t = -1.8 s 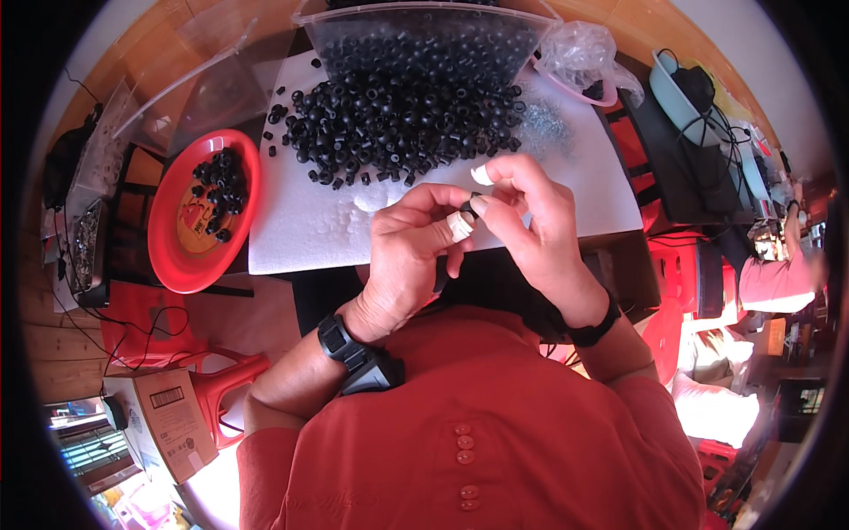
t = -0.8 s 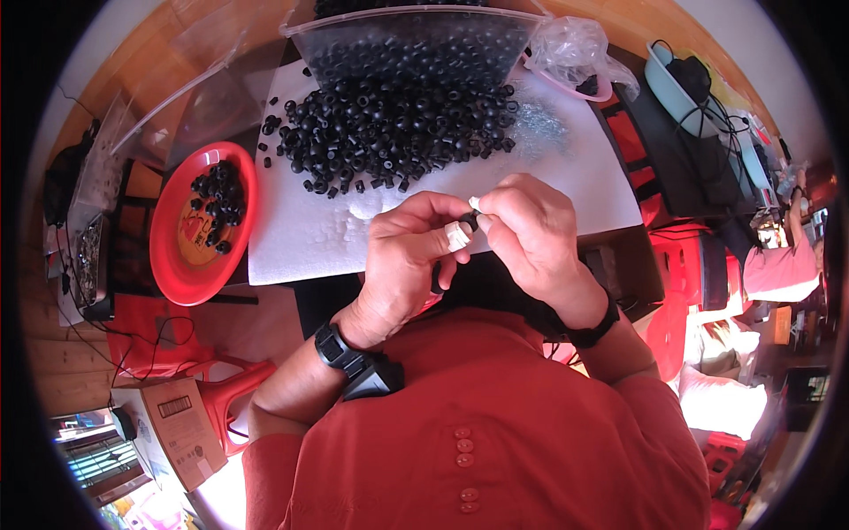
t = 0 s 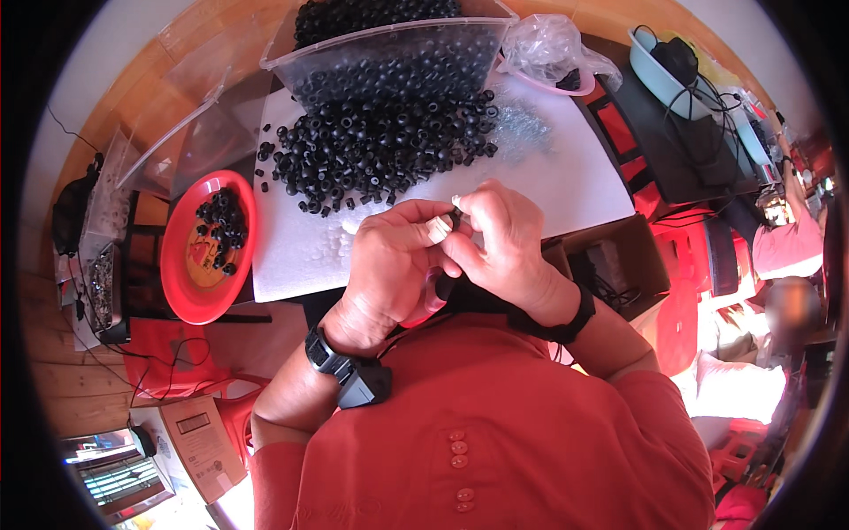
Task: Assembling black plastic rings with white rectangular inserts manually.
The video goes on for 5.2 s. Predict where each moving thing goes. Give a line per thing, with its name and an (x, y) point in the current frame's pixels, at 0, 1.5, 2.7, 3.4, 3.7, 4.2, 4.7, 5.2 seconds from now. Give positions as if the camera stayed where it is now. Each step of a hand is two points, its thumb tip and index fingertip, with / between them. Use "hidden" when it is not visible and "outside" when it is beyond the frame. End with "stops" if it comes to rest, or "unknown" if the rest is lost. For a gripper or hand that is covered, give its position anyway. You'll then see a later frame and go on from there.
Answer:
black plastic ring assembly: (454, 219) (464, 235) (433, 216) (433, 206) (448, 203) (450, 209) (446, 209) (440, 203)
left hand: (440, 213)/(454, 210) (456, 228)/(472, 246) (425, 214)/(431, 205) (421, 211)/(433, 193) (433, 206)/(448, 192) (440, 212)/(450, 201) (432, 209)/(445, 198) (431, 205)/(451, 204)
right hand: (450, 231)/(464, 213) (458, 250)/(476, 224) (453, 211)/(459, 205) (451, 195)/(451, 193) (471, 202)/(464, 190) (472, 201)/(464, 194) (455, 222)/(460, 203) (442, 209)/(460, 196)

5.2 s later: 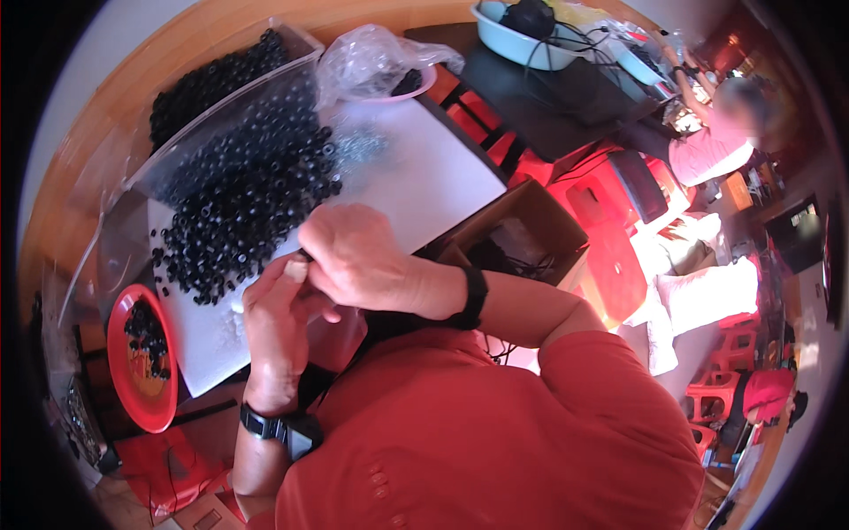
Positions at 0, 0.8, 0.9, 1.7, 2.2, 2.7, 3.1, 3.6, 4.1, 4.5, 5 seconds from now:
black plastic ring assembly: (304, 256) (328, 265) (329, 267) (321, 264) (320, 265) (312, 267) (287, 277) (297, 264) (298, 251) (296, 232) (297, 256)
clear plastic bag of small metal parts: hidden hidden hidden hidden hidden hidden (701, 163) (701, 163) (701, 163) (657, 164) (633, 169)
left hand: (295, 261)/(316, 252) (315, 264)/(336, 265) (316, 266)/(336, 268) (309, 265)/(330, 265) (313, 269)/(319, 260) (301, 266)/(312, 260) (272, 276)/(283, 267) (284, 265)/(294, 259) (286, 233)/(300, 250) (287, 211)/(299, 231) (285, 244)/(298, 261)
right hand: (309, 260)/(317, 244) (324, 279)/(334, 258) (324, 278)/(336, 257) (319, 272)/(327, 254) (320, 273)/(328, 260) (317, 257)/(316, 256) (298, 269)/(295, 264) (312, 250)/(312, 246) (672, 157)/(707, 170) (675, 175)/(675, 170) (673, 170)/(670, 160)

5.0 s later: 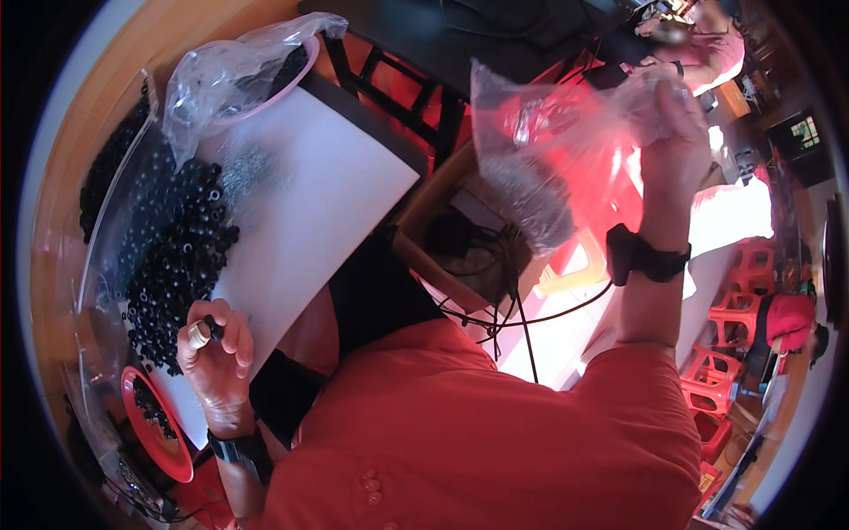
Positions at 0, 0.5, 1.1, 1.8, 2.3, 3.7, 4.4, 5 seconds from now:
clear plastic bag of small metal parts: (550, 152) (543, 187) (528, 178) (490, 174) (496, 184) (483, 196) (473, 196) (473, 196)
right hand: (660, 91)/(654, 77) (630, 90)/(609, 75) (604, 105)/(601, 100) (578, 100)/(576, 95) (534, 187)/(528, 169) (506, 230)/(500, 213) (519, 238)/(523, 219) (523, 250)/(531, 235)

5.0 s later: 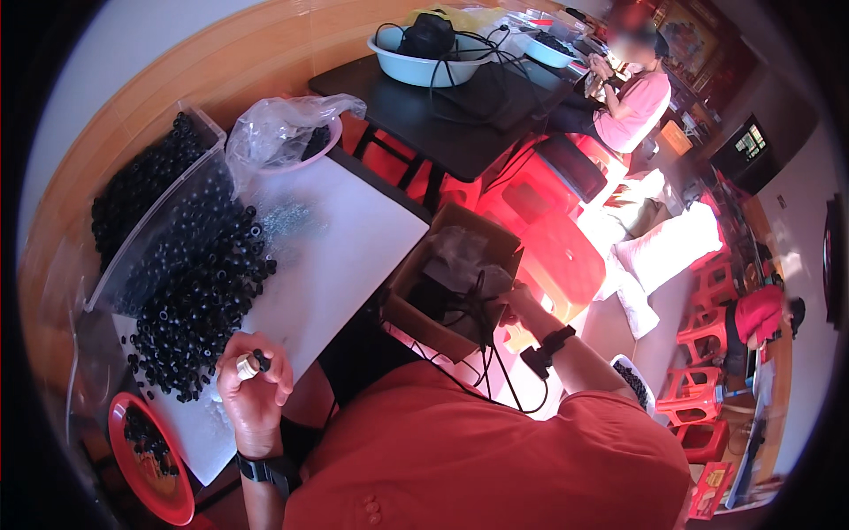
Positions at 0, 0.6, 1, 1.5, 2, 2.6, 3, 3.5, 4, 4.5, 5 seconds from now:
black plastic ring assembly: (261, 360) (267, 359) (247, 375) (252, 376) (250, 381) (249, 368) (251, 367) (248, 364) (248, 360) (256, 362) (268, 365)
open brown cardboard box with cables: (452, 281) (433, 292) stops
left hand: (245, 351)/(264, 360) (246, 363)/(268, 351) (230, 382)/(244, 358) (241, 385)/(248, 364) (248, 392)/(245, 370) (244, 376)/(245, 358) (247, 373)/(249, 358) (242, 369)/(248, 356) (239, 366)/(244, 353) (242, 366)/(250, 350) (259, 376)/(278, 365)
right hand: (496, 299)/(500, 287) (293, 352)/(275, 337) (259, 390)/(236, 370) (262, 376)/(241, 361) (253, 365)/(246, 364) (256, 352)/(243, 355) (259, 349)/(247, 356) (255, 344)/(244, 352) (253, 344)/(242, 350) (268, 369)/(251, 359) (273, 377)/(270, 355)

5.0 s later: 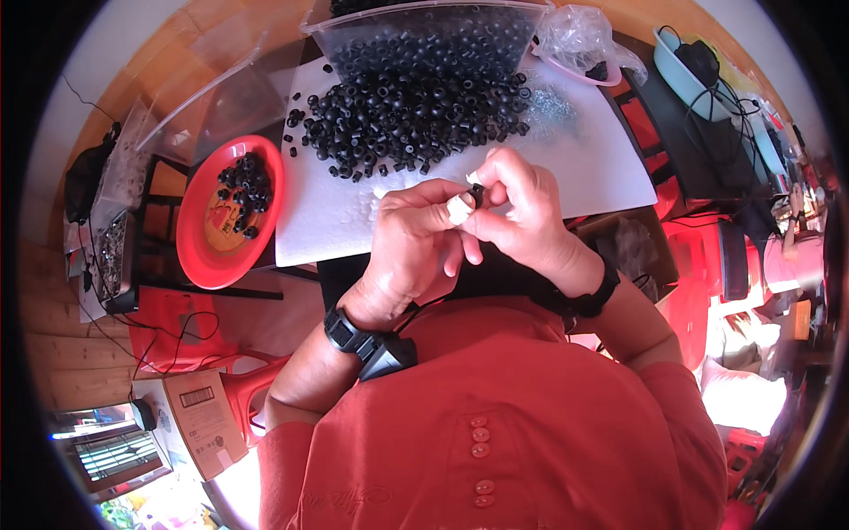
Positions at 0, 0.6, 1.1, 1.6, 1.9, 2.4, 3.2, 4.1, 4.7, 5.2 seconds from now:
black plastic ring assembly: (476, 195) (478, 202) (469, 200) (468, 196) (469, 200) (465, 200) (483, 210) (482, 217) (223, 199) (204, 235)
left hand: (468, 195)/(481, 203) (465, 203)/(471, 195) (461, 202)/(465, 192) (460, 198)/(462, 191) (461, 200)/(462, 194) (453, 200)/(457, 196) (479, 207)/(484, 215) (477, 212)/(482, 223) (222, 194)/(216, 178) unknown
right hand: (466, 209)/(488, 187) (492, 195)/(487, 189) (484, 194)/(477, 183) (482, 190)/(476, 182) (486, 193)/(478, 185) (474, 216)/(470, 199) (480, 218)/(493, 203) (475, 223)/(493, 217) (554, 100)/(550, 81) (534, 93)/(523, 82)

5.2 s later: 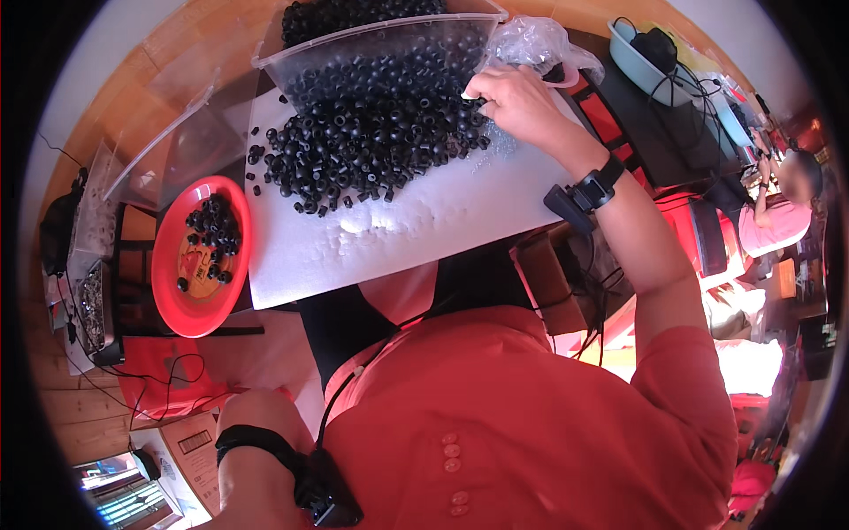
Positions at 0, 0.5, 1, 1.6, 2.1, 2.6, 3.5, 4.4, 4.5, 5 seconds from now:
black rounded plastic ring: (479, 103) (501, 161) (436, 243) (383, 251) (397, 253) (400, 244) (388, 246) (359, 249) (368, 244) (406, 230)
small black plastic insert: hidden hidden hidden hidden (416, 171) (424, 173) (395, 241) (466, 186) (479, 185) (481, 178)
right hand: (488, 103)/(475, 93) (503, 173)/(503, 139) (447, 251)/(445, 208) (437, 172)/(419, 168) (430, 170)/(424, 165) (431, 176)/(432, 163) (411, 230)/(411, 223) (471, 186)/(469, 176) (494, 183)/(491, 175) (494, 163)/(492, 152)

